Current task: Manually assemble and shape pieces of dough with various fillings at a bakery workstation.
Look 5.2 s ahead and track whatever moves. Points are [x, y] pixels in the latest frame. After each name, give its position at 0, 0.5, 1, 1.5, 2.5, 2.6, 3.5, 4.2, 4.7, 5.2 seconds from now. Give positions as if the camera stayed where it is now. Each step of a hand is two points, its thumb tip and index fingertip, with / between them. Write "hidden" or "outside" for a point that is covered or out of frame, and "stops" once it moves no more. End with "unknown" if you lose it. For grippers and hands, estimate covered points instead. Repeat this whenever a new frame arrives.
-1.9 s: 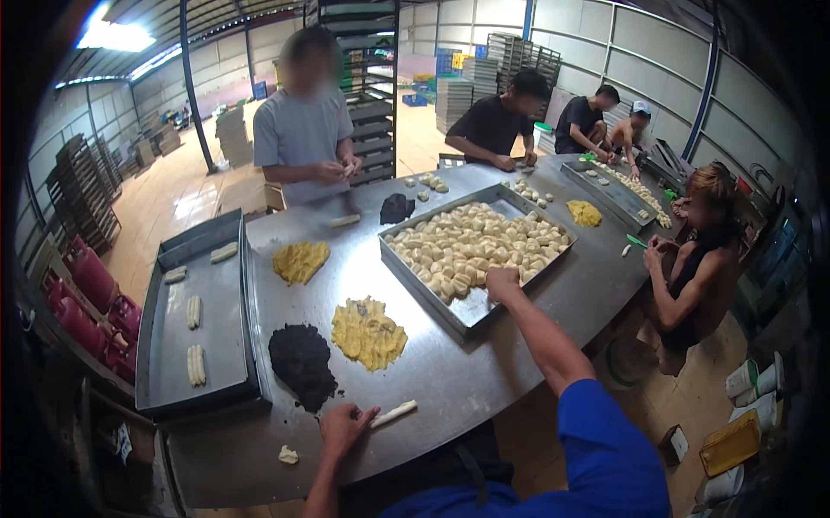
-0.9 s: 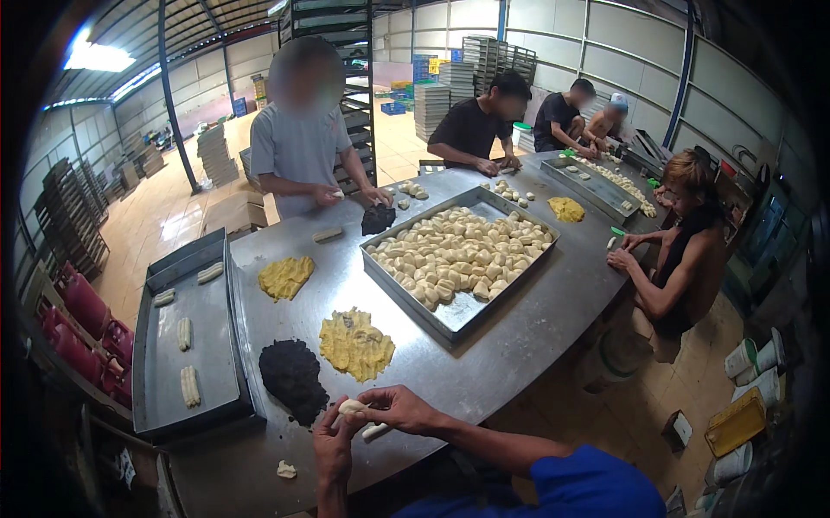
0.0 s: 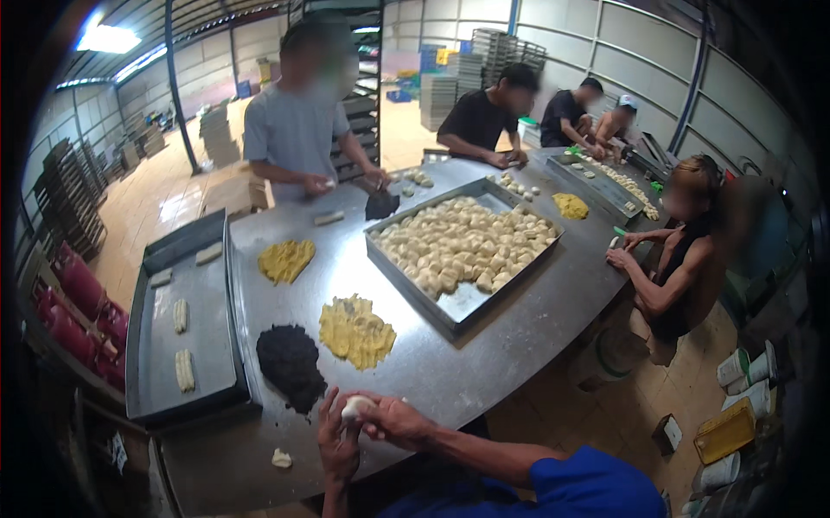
dough piece with yellow filling: [355, 408] [386, 343] [385, 305] [385, 300] hidden hidden [367, 327] [363, 392] [361, 387] [361, 402]
left hand: [360, 416]/[346, 393] outside [345, 438]/[342, 437] [346, 442]/[344, 442] [342, 440]/[339, 441] [342, 440]/[339, 440] [341, 440]/[339, 438] [343, 392]/[359, 387] [355, 405]/[362, 396] [359, 400]/[361, 394]
right hand: [361, 398]/[345, 395] [388, 344]/[389, 325] [376, 312]/[382, 286] [372, 308]/[386, 288] [370, 314]/[358, 300] [370, 317]/[359, 303] [357, 331]/[362, 314] [373, 377]/[361, 389] [365, 391]/[361, 381] [370, 405]/[365, 391]

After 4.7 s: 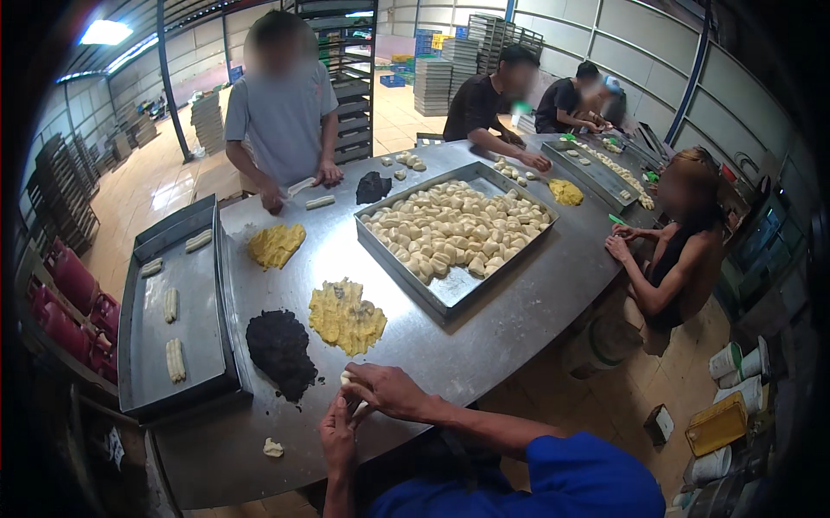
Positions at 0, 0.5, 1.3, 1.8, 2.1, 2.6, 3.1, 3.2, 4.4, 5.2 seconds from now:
pale dough log: [374, 401] [374, 401] [374, 401] [374, 401] [374, 401] [374, 401] [374, 401] [374, 401] [375, 399] [388, 409]
dough piece with yellow filling: [348, 379] [348, 395] [370, 392] [379, 373] [379, 372] [379, 371] [377, 371] [378, 370] [370, 365] [370, 365]
left hand: [342, 398]/[350, 388] [346, 393]/[349, 386] [368, 389]/[368, 390] [367, 376]/[348, 373] [365, 375]/[350, 377] [377, 373]/[349, 375] [376, 370]/[349, 377] [377, 369]/[349, 376] [363, 395]/[348, 391] [387, 404]/[359, 407]
right hand: [352, 383]/[348, 373] [357, 398]/[352, 384] [378, 389]/[379, 377] [392, 364]/[408, 345] [397, 363]/[408, 347] [390, 362]/[407, 348] [385, 361]/[401, 348] [384, 362]/[401, 350] [395, 386]/[395, 366] [396, 399]/[411, 388]

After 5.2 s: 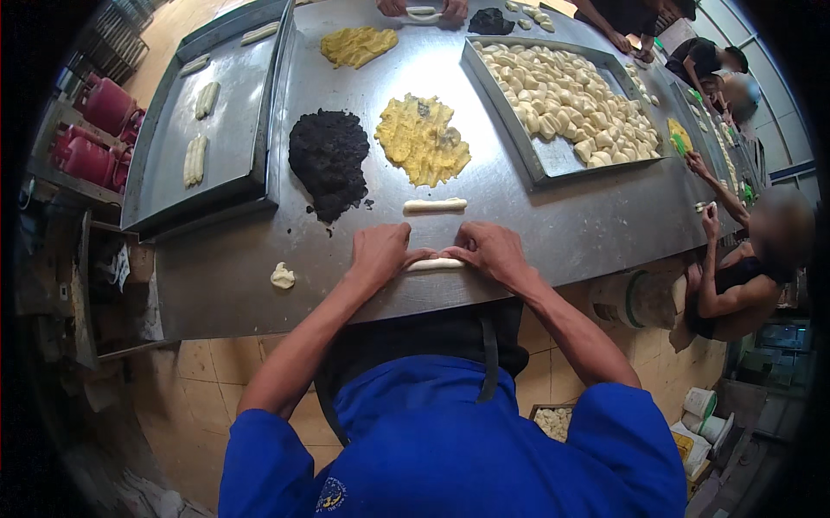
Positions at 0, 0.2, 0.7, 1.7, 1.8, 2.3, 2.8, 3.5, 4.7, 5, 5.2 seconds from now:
dough piece with dark filling: hidden hidden hidden hidden hidden hidden hidden [515, 170] [371, 171] [370, 158] [367, 188]
left hand: [433, 257]/[400, 250] [429, 258]/[394, 254] [384, 261]/[383, 243] [406, 289]/[409, 275] [406, 291]/[409, 279] [408, 287]/[408, 278] [391, 272]/[387, 253] [429, 240]/[431, 222] [361, 277]/[360, 269] [362, 277]/[360, 268] [346, 238]/[357, 231]
right hand: [447, 255]/[466, 249] [450, 254]/[468, 248] [499, 226]/[496, 224] [463, 282]/[458, 270] [465, 284]/[459, 274] [468, 282]/[460, 270] [566, 147]/[570, 137] [534, 167]/[521, 165] [358, 179]/[363, 156] [358, 166]/[367, 146] [373, 183]/[370, 173]

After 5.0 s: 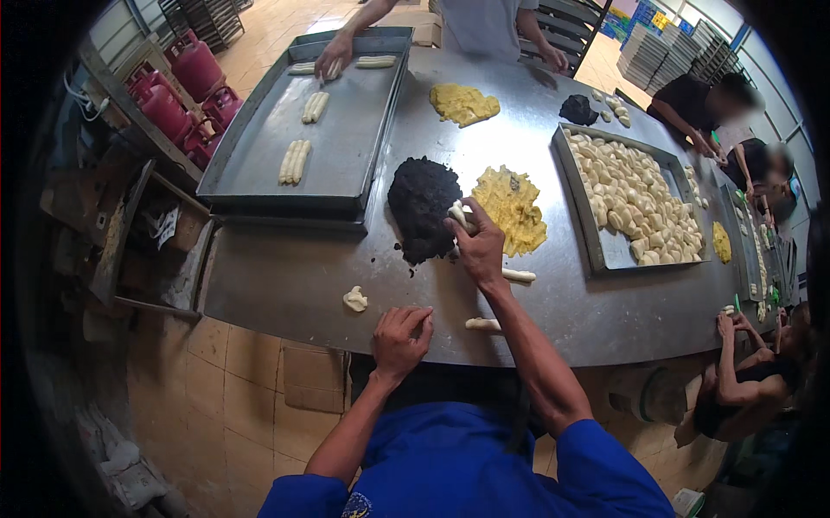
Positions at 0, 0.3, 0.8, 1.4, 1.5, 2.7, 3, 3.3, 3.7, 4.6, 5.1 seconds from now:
dough piece with dark filling: [460, 215] [457, 242] [476, 269] [528, 315] [526, 314] [526, 312] [528, 311] [522, 309] [519, 306] stops
left hand: [427, 319]/[428, 311] [426, 281]/[435, 277] [461, 277]/[467, 266] [520, 310]/[503, 307] [518, 310]/[499, 304] [517, 311]/[486, 295] [520, 307]/[488, 299] [516, 304]/[483, 294] [515, 301]/[479, 294] [515, 299]/[476, 291] [505, 294]/[470, 293]
right hand: [449, 219]/[460, 203] [467, 240]/[460, 229] [485, 275]/[482, 259] [526, 317]/[538, 310] [524, 315]/[540, 307] [532, 307]/[549, 303] [534, 306]/[549, 303] [529, 304]/[545, 300] [523, 299]/[542, 297] [523, 296]/[540, 297] [531, 294]/[549, 295]

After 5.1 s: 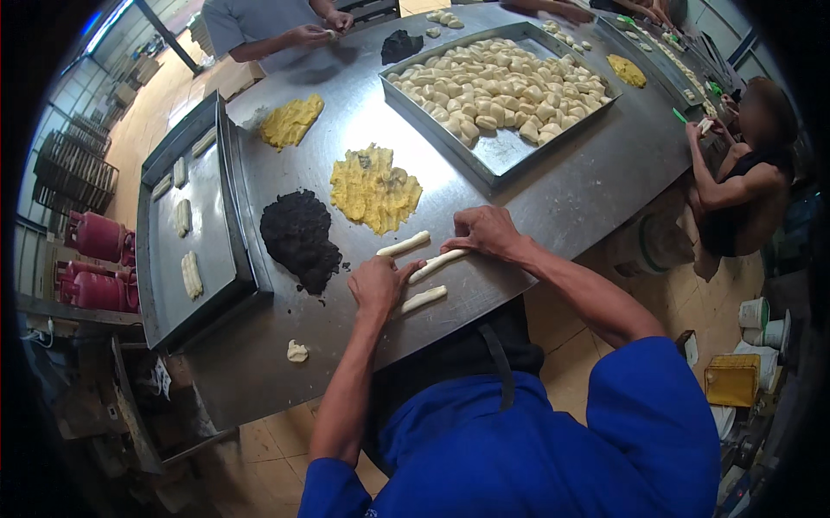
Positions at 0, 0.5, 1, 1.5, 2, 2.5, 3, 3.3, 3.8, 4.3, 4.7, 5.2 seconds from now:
pale dough log: [423, 299] [423, 299] [423, 299] [423, 299] [423, 299] [423, 299] [418, 305] [421, 300] [422, 303] [342, 312] [197, 278] [226, 270]
dough piece with yellow filling: [403, 245] [403, 245] [403, 245] [403, 245] [403, 245] [411, 265] [417, 287] [421, 281] [424, 281] [338, 287] [193, 258] [223, 256]
dough piece with dark filling: [437, 262] [437, 261] [418, 277] [416, 294] [415, 294] [415, 294] [414, 297] [419, 292] [421, 292] [336, 303] [193, 270] [224, 263]
left hand: [422, 264]/[393, 282] [419, 272]/[401, 270] [393, 293]/[392, 274] [401, 315]/[400, 298] [395, 295]/[381, 268] [385, 282]/[384, 262] [401, 314]/[398, 292] [411, 324]/[395, 283] [420, 310]/[408, 284] [347, 305]/[341, 272] [186, 276]/[187, 263] [205, 260]/[207, 260]
right hand: [444, 248]/[467, 235] [458, 253]/[463, 242] [451, 265]/[450, 260] [448, 291]/[442, 283] [450, 265]/[444, 243] [439, 256]/[436, 247] [466, 288]/[439, 276] [474, 291]/[446, 267] [440, 292]/[442, 275] [347, 279]/[348, 266] [202, 246]/[211, 236] [232, 242]/[229, 235]

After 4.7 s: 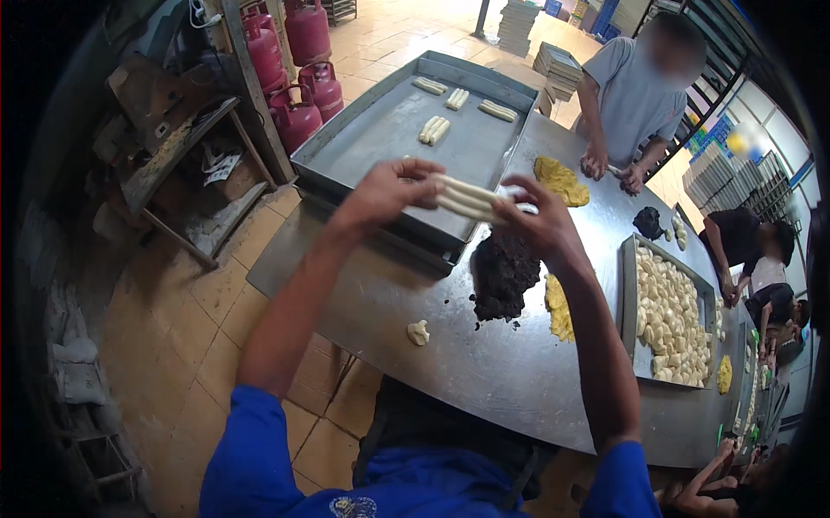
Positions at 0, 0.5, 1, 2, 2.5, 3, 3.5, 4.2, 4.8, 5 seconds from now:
pale dough log: [463, 208] [439, 213] [442, 215] [450, 218] stops
dough piece with yellow filling: [467, 189] [445, 201] [448, 201] [457, 203] stops
dough piece with dark filling: [464, 198] [442, 206] [445, 207] [453, 210] stops
dough piece with yellow filling: hidden hidden hidden [572, 373] [545, 370] [594, 319] [592, 327] [559, 365] [533, 373] [542, 381]
left hand: [441, 187]/[442, 176] [429, 183]/[425, 182] [449, 215]/[453, 203] [560, 384]/[560, 364] [545, 384]/[562, 354] [494, 398]/[504, 382] [495, 395]/[503, 384] [539, 358]/[548, 368] [535, 361]/[534, 357] [539, 369]/[533, 374]
right hand: [497, 201]/[496, 198] [465, 204]/[465, 196] [524, 355]/[526, 337] [574, 379]/[583, 365] [555, 371]/[541, 355] [590, 325]/[604, 308] [584, 331]/[599, 312] [572, 369]/[559, 356] [540, 372]/[542, 363] [545, 377]/[543, 373]

